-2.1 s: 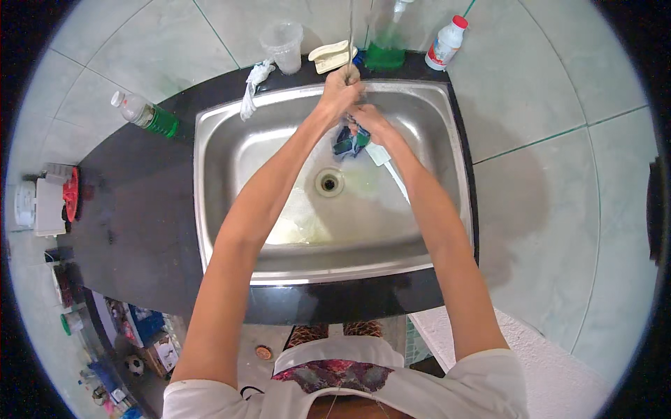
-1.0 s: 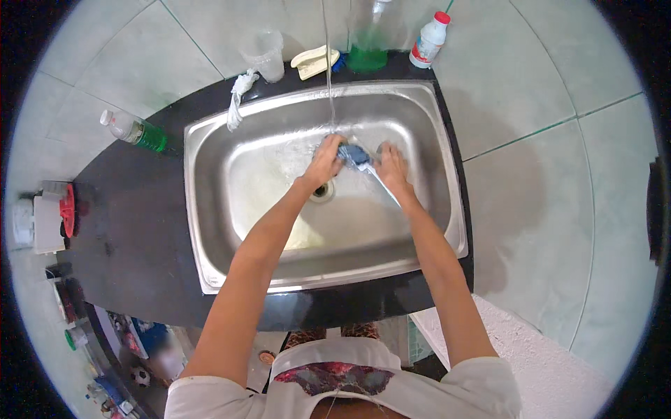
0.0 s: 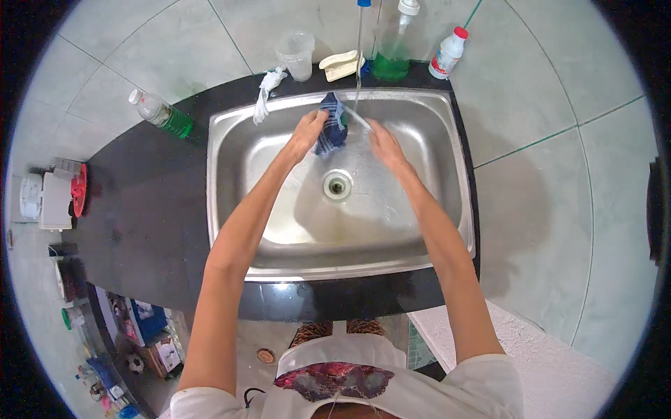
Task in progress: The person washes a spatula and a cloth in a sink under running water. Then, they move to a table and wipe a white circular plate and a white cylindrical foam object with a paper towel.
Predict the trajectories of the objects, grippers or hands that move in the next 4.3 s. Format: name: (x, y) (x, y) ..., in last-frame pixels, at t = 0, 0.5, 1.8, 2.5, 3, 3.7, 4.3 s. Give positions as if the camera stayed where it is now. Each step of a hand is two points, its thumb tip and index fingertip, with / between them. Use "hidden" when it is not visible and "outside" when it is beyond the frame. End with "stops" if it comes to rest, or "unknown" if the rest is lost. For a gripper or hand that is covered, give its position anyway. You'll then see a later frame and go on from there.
white plastic spatula: (368, 127) (377, 162) (377, 162) (377, 162) (377, 162) (375, 131) (389, 158)
blue and green patterned cloth: (331, 125) (354, 120) (377, 108) (348, 151) (336, 145) (351, 141) (356, 135)
left hand: (328, 110)/(329, 115) (362, 105)/(363, 96) (370, 97)/(370, 89) (367, 180)/(367, 178) (365, 136)/(368, 131) (361, 100)/(356, 105) (362, 100)/(356, 98)
right hand: (372, 135)/(368, 123) (362, 96)/(363, 89) (383, 91)/(389, 91) (330, 139)/(326, 147) (370, 151)/(377, 141) (365, 102)/(362, 107) (377, 148)/(376, 144)

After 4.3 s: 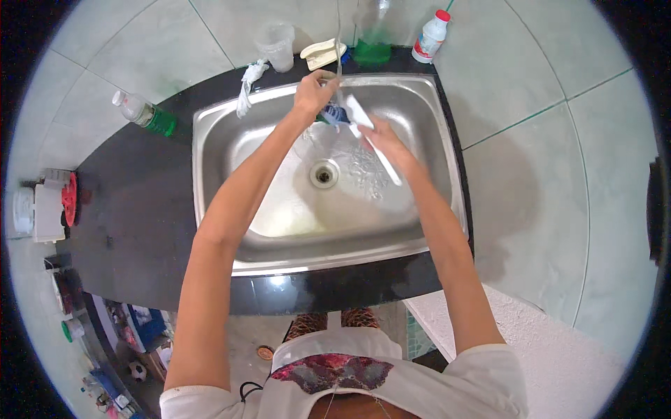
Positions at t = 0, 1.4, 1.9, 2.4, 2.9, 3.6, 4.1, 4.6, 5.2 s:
white plastic spatula: (370, 137) (366, 148) (351, 107) (383, 148) stops
blue and green patterned cloth: (333, 114) (333, 131) (328, 136) (338, 126) (349, 87) (348, 73) (329, 77) (349, 76) hidden
left hand: (340, 82)/(334, 80) (349, 117)/(334, 112) (338, 73)/(343, 74) (329, 129)/(327, 118) (339, 84)/(346, 71) (343, 84)/(331, 67) (326, 67)/(338, 69) (358, 71)/(357, 79) (359, 170)/(360, 167)
right hand: (359, 130)/(357, 127) (361, 155)/(365, 134) (345, 71)/(336, 83) (378, 137)/(384, 137) (371, 67)/(362, 76) (359, 56)/(350, 56) (317, 74)/(323, 64) (337, 84)/(332, 81) (312, 134)/(310, 141)

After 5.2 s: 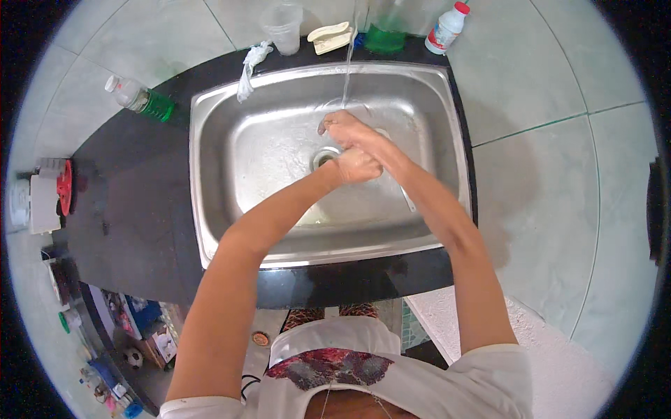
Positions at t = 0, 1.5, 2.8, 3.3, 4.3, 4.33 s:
white plastic spatula: (404, 191) (355, 91) (232, 120) (231, 246) outside outside
blue and green patterned cloth: hidden (332, 117) (194, 233) outside outside outside
left hand: (373, 167)/(375, 163) (344, 56)/(346, 67) (247, 131)/(256, 100) (244, 217)/(242, 202) outside outside
right hand: (327, 126)/(324, 132) (369, 98)/(368, 104) unknown

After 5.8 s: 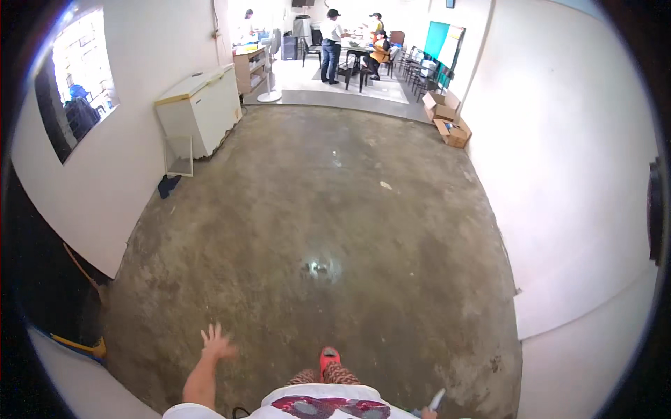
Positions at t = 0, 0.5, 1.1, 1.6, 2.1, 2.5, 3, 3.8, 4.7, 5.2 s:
white plastic spatula: (434, 404) (376, 171) (362, 112) (344, 59) (343, 50) (337, 42) (341, 42) (319, 31) (307, 29) (314, 28)
blue and green patterned cloth: (417, 414) (365, 186) (355, 120) (338, 65) (339, 55) (334, 47) (339, 46) (319, 35) (306, 31) (312, 31)
left hand: (236, 351)/(228, 335) (224, 211)/(216, 218) (271, 94)/(266, 98) (288, 77)/(287, 80) (299, 57)/(298, 59) (294, 59)/(293, 60) (326, 45)/(325, 46) (319, 34)/(318, 34) (306, 30)/(306, 31) (312, 30)/(312, 31)
right hand: (424, 405)/(427, 410) (369, 169)/(374, 178) (358, 112)/(360, 115) (341, 59)/(342, 60) (340, 51)/(341, 51) (335, 43)/(336, 43) (339, 42)/(340, 43) (319, 31)/(318, 32) (306, 28)/(306, 29) (313, 28)/(314, 29)

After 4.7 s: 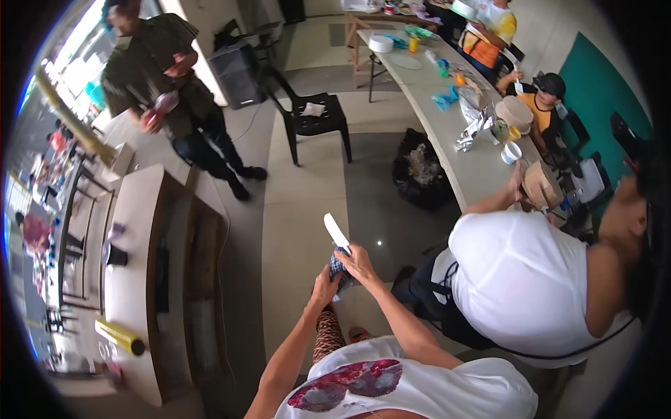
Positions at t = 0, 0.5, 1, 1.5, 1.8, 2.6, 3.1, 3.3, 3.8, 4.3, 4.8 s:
white plastic spatula: (347, 248) (379, 161) (386, 94) (402, 80) (426, 81) (435, 88) (421, 82) (423, 84) (431, 85) (427, 81) (421, 65)
blue and green patterned cloth: (340, 268) (362, 170) (361, 95) (371, 53) (395, 55) (428, 77) (430, 77) (418, 68) (424, 66) stops
left hand: (341, 272)/(336, 266) (358, 138)/(355, 137) (366, 56)/(364, 62) (371, 25)/(376, 28) (399, 28)/(400, 31) (424, 49)/(430, 49) (425, 48)/(430, 49) (415, 40)/(421, 41) (418, 37)/(424, 37) (396, 19)/(400, 20) (380, 8)/(385, 7)
right hand: (336, 251)/(338, 245) (363, 119)/(365, 122) (379, 52)/(380, 57) (395, 35)/(394, 36) (419, 36)/(417, 38) (431, 42)/(429, 43) (426, 39)/(426, 42) (427, 40)/(429, 43) (428, 42)/(431, 43) (418, 38)/(422, 38) (410, 24)/(413, 24)

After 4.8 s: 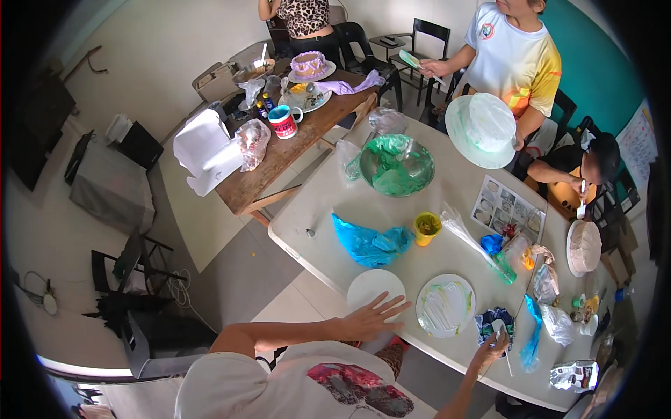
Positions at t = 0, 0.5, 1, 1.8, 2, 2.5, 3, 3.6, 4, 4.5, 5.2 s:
crumpled white paper towel: (341, 390) (341, 390) (341, 390) (341, 390) (341, 390) (341, 390) (338, 388) (345, 397) (348, 409) (351, 401) (406, 412)
left hand: (380, 331)/(401, 325) (382, 320)/(384, 317) (390, 302)/(412, 282) (464, 372)/(477, 365) (456, 382)/(461, 380) (441, 396)/(445, 395) (434, 392)/(439, 390) (451, 398)/(454, 398) (448, 405)/(450, 405) (424, 413)/(427, 415) (428, 414)/(436, 414)
right hand: (496, 333)/(503, 328) (451, 353)/(456, 345) (429, 374)/(435, 367) (391, 403)/(389, 403) (398, 406)/(393, 407) (375, 409)/(373, 407) (372, 407)/(368, 405) outside/(377, 417) outside outside outside

